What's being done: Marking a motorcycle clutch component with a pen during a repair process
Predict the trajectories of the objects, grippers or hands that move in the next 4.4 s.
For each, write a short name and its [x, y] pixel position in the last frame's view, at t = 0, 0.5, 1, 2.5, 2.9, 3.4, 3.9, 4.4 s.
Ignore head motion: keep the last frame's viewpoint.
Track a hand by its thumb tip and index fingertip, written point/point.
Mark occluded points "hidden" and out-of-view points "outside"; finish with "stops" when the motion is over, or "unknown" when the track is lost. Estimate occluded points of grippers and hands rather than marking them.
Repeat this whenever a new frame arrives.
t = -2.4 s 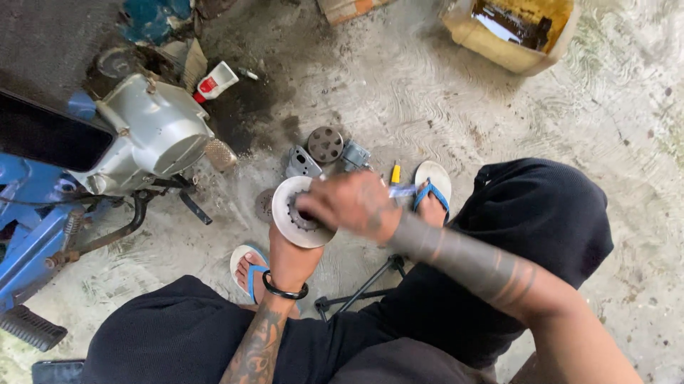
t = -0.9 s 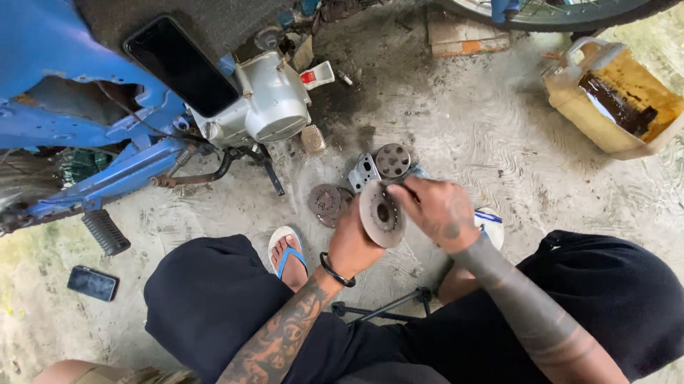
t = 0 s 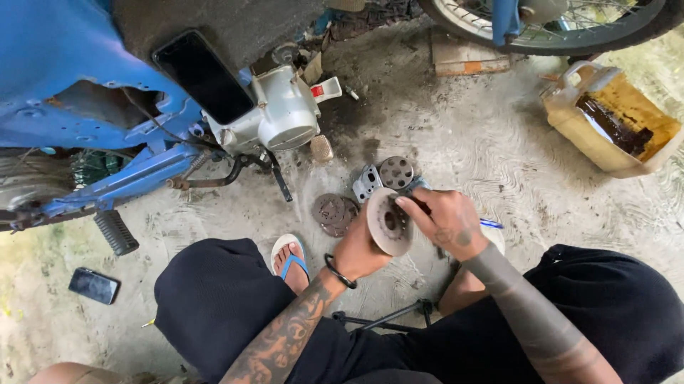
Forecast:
round metal clutch hub: [389, 221] [389, 222] [391, 216] [394, 225] [381, 206] [389, 220] [399, 229] [385, 216]
blue pen with dark gray wrapped end: [449, 211] [435, 222] [427, 234] [450, 205] [451, 197] [443, 211] [422, 215] [403, 220]
left hand: [402, 241]/[392, 194] [407, 238]/[396, 197] [410, 233]/[398, 202] [405, 241]/[401, 206] [386, 230]/[374, 196] [386, 239]/[382, 210] [390, 244]/[397, 212] [381, 235]/[384, 197]
right hand: [396, 208]/[417, 220] [386, 218]/[410, 228] [379, 235]/[404, 240] [406, 203]/[424, 216] [417, 202]/[423, 195] [403, 219]/[405, 216] [408, 223]/[417, 239] [403, 216]/[404, 223]

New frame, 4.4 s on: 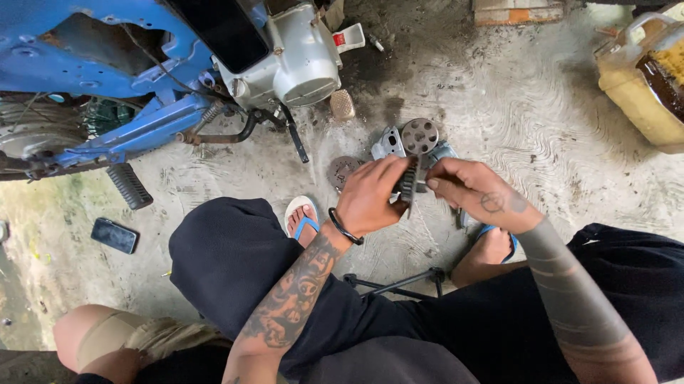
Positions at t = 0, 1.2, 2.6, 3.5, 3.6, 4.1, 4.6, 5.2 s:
round metal clutch hub: [409, 182] [405, 189] [410, 189] [394, 173] [397, 175] [401, 174] [410, 175] [422, 179]
blue pen with dark gray wrapped end: [430, 188] [475, 190] [480, 203] [487, 162] [480, 166] [481, 162] [488, 163] [494, 171]
left hand: [403, 202]/[411, 162] [409, 220]/[414, 175] [411, 217]/[421, 172] [409, 199]/[396, 148] [411, 199]/[397, 149] [416, 194]/[399, 146] [428, 192]/[406, 148] [438, 197]/[420, 152]
right hand: [430, 184]/[430, 191] [427, 193]/[428, 191] [440, 197]/[434, 196] [446, 163]/[445, 161] [443, 159]/[442, 159] [442, 152]/[440, 153] [443, 153]/[446, 148] [453, 161]/[454, 160]

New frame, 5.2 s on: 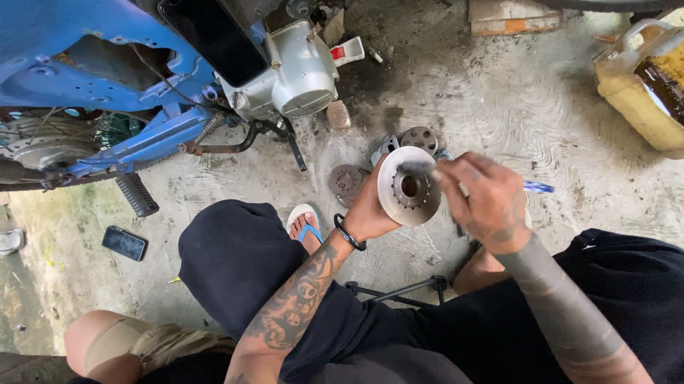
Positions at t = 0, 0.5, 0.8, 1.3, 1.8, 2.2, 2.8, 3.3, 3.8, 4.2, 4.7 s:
round metal clutch hub: [409, 186] [403, 184] [405, 184] [406, 185] [407, 191] [409, 190] [393, 179] [407, 184] [413, 196] [417, 190] [451, 166]
blue pen with dark gray wrapped end: [478, 177] [470, 171] [469, 172] [473, 173] [447, 182] [468, 169] [480, 172] [441, 196] [436, 213] [434, 211] [456, 200]
left hand: [425, 203]/[407, 160] [417, 202]/[401, 162] [421, 204]/[403, 161] [421, 203]/[405, 160] [420, 212]/[410, 166] [417, 212]/[410, 161] [412, 206]/[407, 167] [413, 212]/[406, 172] [412, 215]/[409, 182] [412, 218]/[405, 183] [278, 85]/[222, 46]
right hand: [438, 168]/[439, 167] [429, 166]/[433, 165] [429, 167]/[429, 167] [433, 167]/[432, 167] [425, 181]/[424, 182] [432, 177]/[431, 176] [444, 173]/[441, 172] [441, 173]/[430, 157] [412, 197]/[415, 157] [406, 189]/[415, 155] [461, 162]/[468, 143]

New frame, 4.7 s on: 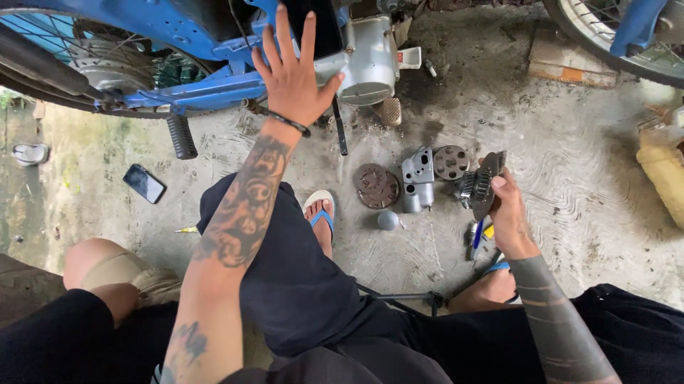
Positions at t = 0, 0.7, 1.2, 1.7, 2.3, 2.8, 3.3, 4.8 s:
round metal clutch hub: [486, 186] [489, 187] [461, 181] [443, 186] [430, 192] [430, 195] [430, 197] [428, 200]
blue pen with dark gray wrapped end: [482, 219] [485, 220] [468, 215] [493, 192] [470, 203] [471, 201] [474, 202] [469, 205]
left hand: [347, 67]/[312, 17] [354, 62]/[311, 6] [459, 191]/[460, 172] [431, 171]/[447, 164] [421, 182]/[430, 171] [412, 181]/[423, 177] [415, 185]/[427, 179] [427, 192]/[433, 188]
right hand: [500, 182]/[506, 169] [503, 183]/[494, 165] [465, 189]/[473, 166] [480, 181]/[477, 173] [447, 191]/[453, 191] [445, 193]/[452, 194] [445, 192]/[452, 195] [442, 196]/[447, 198]

